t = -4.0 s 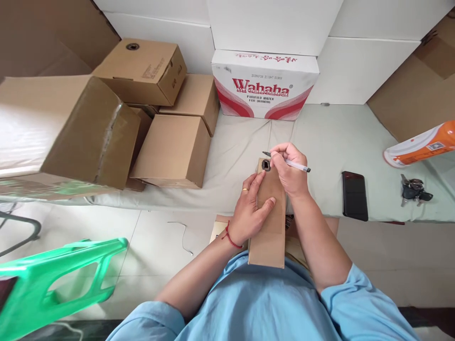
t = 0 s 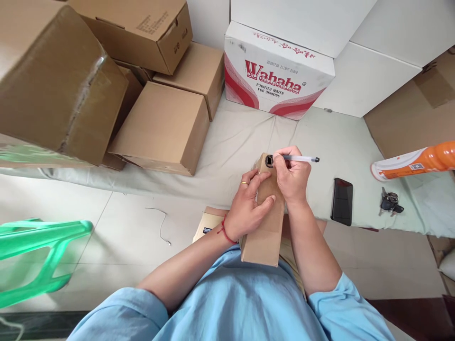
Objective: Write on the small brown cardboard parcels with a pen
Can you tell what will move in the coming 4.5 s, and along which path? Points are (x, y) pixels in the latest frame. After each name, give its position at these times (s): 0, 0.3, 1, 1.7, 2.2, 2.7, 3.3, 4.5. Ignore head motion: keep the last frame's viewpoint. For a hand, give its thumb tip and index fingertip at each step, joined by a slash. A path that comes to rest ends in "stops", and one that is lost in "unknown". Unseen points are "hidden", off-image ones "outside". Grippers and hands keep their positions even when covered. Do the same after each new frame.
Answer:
pen with black grip: (295, 158) (329, 174) (310, 168) stops
small narrow taped cardboard parcel: (264, 212) (267, 211) (271, 218) (285, 193) stops
black smartphone: (342, 201) (342, 201) (342, 201) (342, 201) (344, 201) (333, 214) (282, 209) (284, 205)
left hand: (271, 197)/(271, 175) (271, 197)/(270, 175) (272, 198)/(262, 178) (276, 174)/(261, 163) (237, 212)/(231, 224) (276, 219)/(285, 206) (279, 202)/(304, 206) (271, 191)/(309, 198)
right hand: (278, 154)/(276, 160) (316, 163)/(313, 170) (353, 198)/(353, 198) (344, 215)/(340, 224) (343, 214)/(346, 229) (334, 250)/(319, 247) (281, 244)/(273, 246) (286, 242)/(273, 237)

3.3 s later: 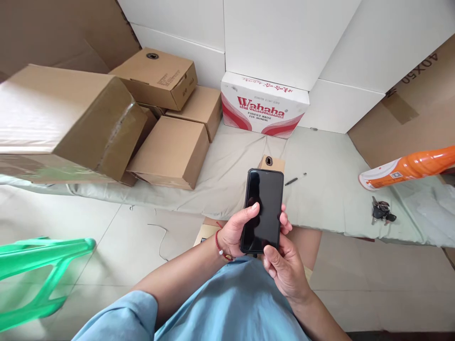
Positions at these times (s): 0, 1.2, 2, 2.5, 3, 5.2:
small narrow taped cardboard parcel: (272, 166) (272, 166) (272, 166) (262, 195) (270, 208) (342, 147)
black smartphone: (262, 211) (263, 208) (331, 212) (332, 207) stops
left hand: (257, 204)/(282, 209) (249, 195)/(287, 203) (232, 217)/(240, 234) (245, 219)/(264, 222) (264, 238)/(268, 227) unknown
right hand: (265, 245)/(260, 250) (269, 242)/(260, 241) (339, 227)/(344, 240) (337, 226)/(342, 226) unknown

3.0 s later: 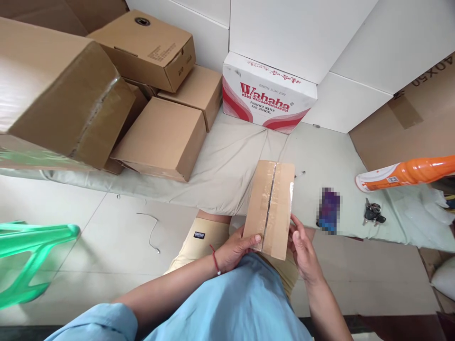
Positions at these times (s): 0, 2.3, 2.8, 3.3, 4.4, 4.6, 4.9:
small narrow taped cardboard parcel: (270, 208) (346, 149) stops
wider taped brown cardboard parcel: (64, 95) (64, 95) (64, 95) (201, 201) (268, 206) (266, 204) (250, 195)

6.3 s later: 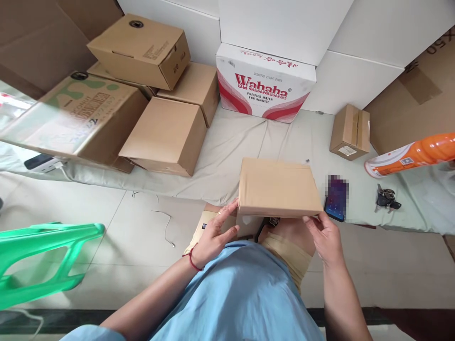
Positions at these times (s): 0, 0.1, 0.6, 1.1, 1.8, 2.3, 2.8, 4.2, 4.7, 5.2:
pen with black grip: (306, 161) (306, 161) (306, 161) (302, 164) (298, 166) (340, 140) (282, 143) (288, 143) (288, 141) (284, 143)
wider taped brown cardboard parcel: (279, 189) (278, 188) (271, 196) (266, 180) (269, 194) stops
left hand: (239, 226)/(241, 201) (235, 223)/(236, 199) (222, 220)/(225, 193) (232, 194)/(234, 176) (238, 171)/(234, 160) (262, 170)/(269, 171) (265, 171)/(270, 166) (265, 173)/(268, 162) (268, 173)/(265, 156) (269, 172)/(265, 156)
right hand: (304, 217)/(304, 206) (307, 214)/(306, 204) (307, 214)/(311, 198) (300, 200)/(291, 196) (304, 167)/(299, 165) (309, 135)/(316, 143) (268, 139)/(268, 138) (280, 132)/(279, 138) (275, 146)/(274, 148) (271, 146)/(270, 149)

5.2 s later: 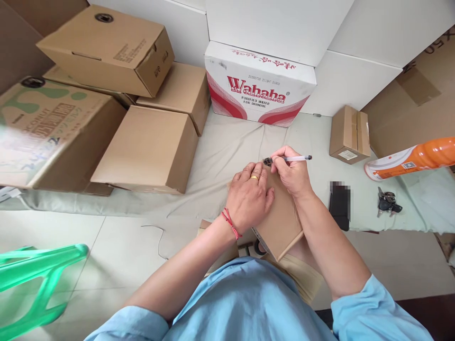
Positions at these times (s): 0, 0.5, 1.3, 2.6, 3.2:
pen with black grip: (290, 159) (292, 159) (295, 159) (304, 155) (329, 232)
left hand: (271, 187)/(266, 168) (270, 188)/(266, 169) (269, 187)/(265, 169) (268, 187)/(265, 169) (260, 179)/(262, 169)
right hand: (273, 159)/(272, 162) (276, 160)/(276, 164) (282, 157)/(282, 162) (289, 151)/(289, 152) (327, 227)/(318, 221)

